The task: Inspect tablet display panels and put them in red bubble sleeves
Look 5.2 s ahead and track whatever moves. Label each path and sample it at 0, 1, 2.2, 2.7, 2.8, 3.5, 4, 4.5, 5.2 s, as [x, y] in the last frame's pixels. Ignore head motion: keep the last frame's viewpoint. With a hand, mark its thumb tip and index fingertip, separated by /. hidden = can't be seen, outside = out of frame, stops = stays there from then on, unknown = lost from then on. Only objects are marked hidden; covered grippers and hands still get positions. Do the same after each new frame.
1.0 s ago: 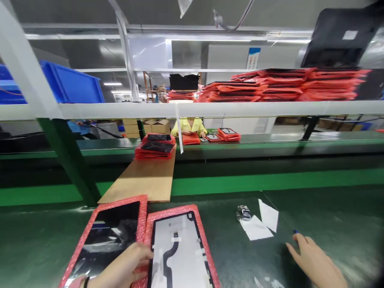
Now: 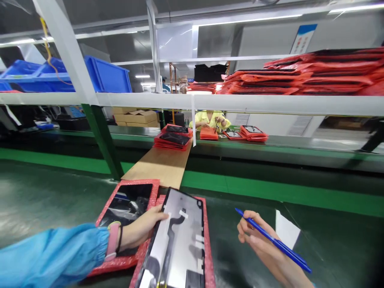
blue pen: [274, 241] [269, 262] [261, 234] [257, 225] [259, 221] [251, 247] [268, 251] [225, 253] [265, 250]
tablet display panel: [175, 244] [190, 217] [195, 212] [199, 178] [209, 198] [204, 206] [216, 202] [188, 194] [175, 205]
left hand: [174, 217]/[177, 213] [170, 182]/[171, 173] [172, 181]/[173, 172] [173, 192]/[180, 185] [179, 203]/[191, 193] [177, 212]/[183, 214] [164, 174]/[163, 177] [147, 170]/[148, 169] [138, 172]/[137, 177]
right hand: [253, 231]/[247, 218] [209, 220]/[227, 246] [213, 201]/[215, 204] [227, 199]/[218, 181] [239, 205]/[212, 184] [213, 223]/[209, 194] [230, 222]/[220, 207] [189, 236]/[194, 197] [218, 212]/[200, 222]

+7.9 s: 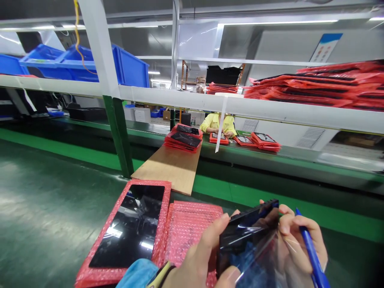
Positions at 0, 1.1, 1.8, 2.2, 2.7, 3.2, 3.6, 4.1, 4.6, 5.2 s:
blue pen: [312, 252] [314, 248] [246, 231] [265, 258] [298, 249] [287, 240] outside outside outside [255, 287]
tablet display panel: [252, 248] [231, 258] [209, 285] [200, 283] [215, 271] [203, 266] [139, 221] stops
red bubble sleeve: [189, 236] [189, 236] [189, 236] [189, 236] [216, 272] [204, 266] [137, 226] [138, 224] stops
left hand: [229, 276]/[217, 216] [204, 199]/[205, 187] [174, 224]/[172, 213] [174, 250]/[164, 248] [183, 242]/[169, 243] [179, 232]/[176, 213] [129, 208]/[131, 197] [141, 207]/[139, 201] [168, 256]/[168, 247] [194, 251]/[192, 226]
right hand: [281, 227]/[294, 224] [276, 218]/[280, 212] [226, 216]/[228, 209] [247, 228]/[248, 220] [279, 228]/[279, 232] [271, 225]/[271, 223] [271, 251]/[251, 248] outside [210, 286]/outside [227, 262]/[225, 279]

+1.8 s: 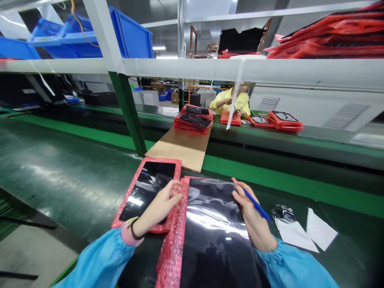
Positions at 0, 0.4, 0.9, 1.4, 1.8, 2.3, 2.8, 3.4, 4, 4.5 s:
blue pen: [254, 202] [271, 225] [307, 222] [297, 214] [314, 257] [255, 261] [245, 257] [259, 245] [316, 230] [286, 209]
tablet display panel: [216, 236] [210, 236] [229, 228] [216, 223] [154, 189] [155, 186] [162, 184] stops
tablet display panel: hidden hidden hidden hidden [204, 231] [204, 231] [204, 231] [207, 228] [225, 187] [225, 176]
red bubble sleeve: [175, 236] [175, 236] [214, 228] [207, 224] [152, 193] [153, 189] [161, 186] stops
left hand: [185, 193]/[183, 185] [186, 213]/[177, 212] [193, 208]/[181, 207] [190, 199]/[186, 185] [145, 179]/[146, 171] [155, 178]/[153, 174] [181, 217]/[180, 210] [203, 215]/[202, 196] [210, 167]/[206, 154] [213, 165]/[210, 155]
right hand: [235, 189]/[237, 183] [255, 200]/[257, 194] [289, 203]/[288, 207] [281, 199]/[281, 198] [278, 219]/[257, 216] [217, 242]/[232, 260] [217, 241]/[229, 257] [233, 224]/[231, 237] [269, 197]/[254, 187] [253, 181]/[252, 177]

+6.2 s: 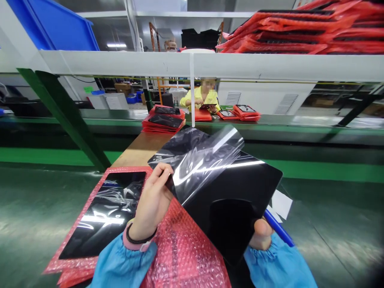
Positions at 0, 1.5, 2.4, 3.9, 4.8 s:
blue pen: [276, 226] [279, 236] [246, 241] [285, 207] [263, 195]
tablet display panel: [216, 188] [174, 189] [184, 204] [221, 212] [212, 209]
left hand: [169, 167]/[169, 173] [125, 166]/[125, 172] [134, 184]/[150, 193] [186, 242]/[155, 196] [193, 223]/[168, 163]
right hand: [258, 218]/[225, 197] [230, 209]/[216, 221] [204, 237]/[209, 182] [251, 195]/[270, 192] [232, 180]/[241, 177]

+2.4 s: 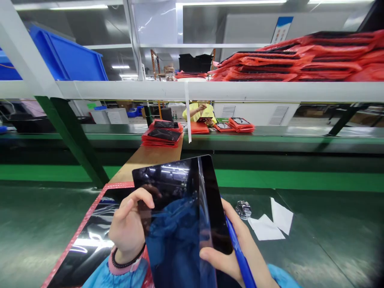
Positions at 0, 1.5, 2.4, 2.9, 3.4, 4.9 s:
blue pen: [240, 256] [275, 219] [256, 208] [265, 210] hidden [221, 222]
tablet display panel: [181, 220] [214, 229] [200, 227] [200, 237] [193, 240] [183, 266]
left hand: [134, 201]/[149, 209] [184, 261]/[154, 212] [189, 239]/[166, 178] [168, 196]/[170, 174] [166, 188]/[169, 171] [144, 229]/[143, 212]
right hand: [200, 254]/[205, 196] [244, 208]/[262, 205] [227, 194]/[235, 190] [239, 196]/[247, 190] unknown

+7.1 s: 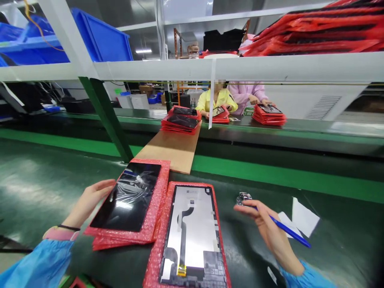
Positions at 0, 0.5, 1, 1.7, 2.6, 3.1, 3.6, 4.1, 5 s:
blue pen: [281, 226] [239, 254] [237, 251] [240, 239] [276, 223] [279, 212] [277, 208] [284, 204] [294, 232]
tablet display panel: [193, 234] [193, 234] [193, 234] [194, 229] [204, 188] [206, 185] [203, 179] [215, 185] [233, 178]
left hand: [118, 182]/[117, 181] [169, 225]/[173, 214] [165, 219]/[169, 207] [192, 218]/[191, 206] [190, 172]/[188, 162] [191, 170]/[189, 158] [188, 168]/[188, 158] [200, 192]/[217, 188] [191, 166]/[189, 172]
right hand: [258, 203]/[243, 203] [206, 242]/[219, 255] [208, 241]/[221, 254] [222, 223]/[220, 235] [229, 206]/[225, 191] [234, 186]/[231, 187] [239, 177]/[229, 175] [265, 185]/[234, 186] [273, 214]/[254, 174]

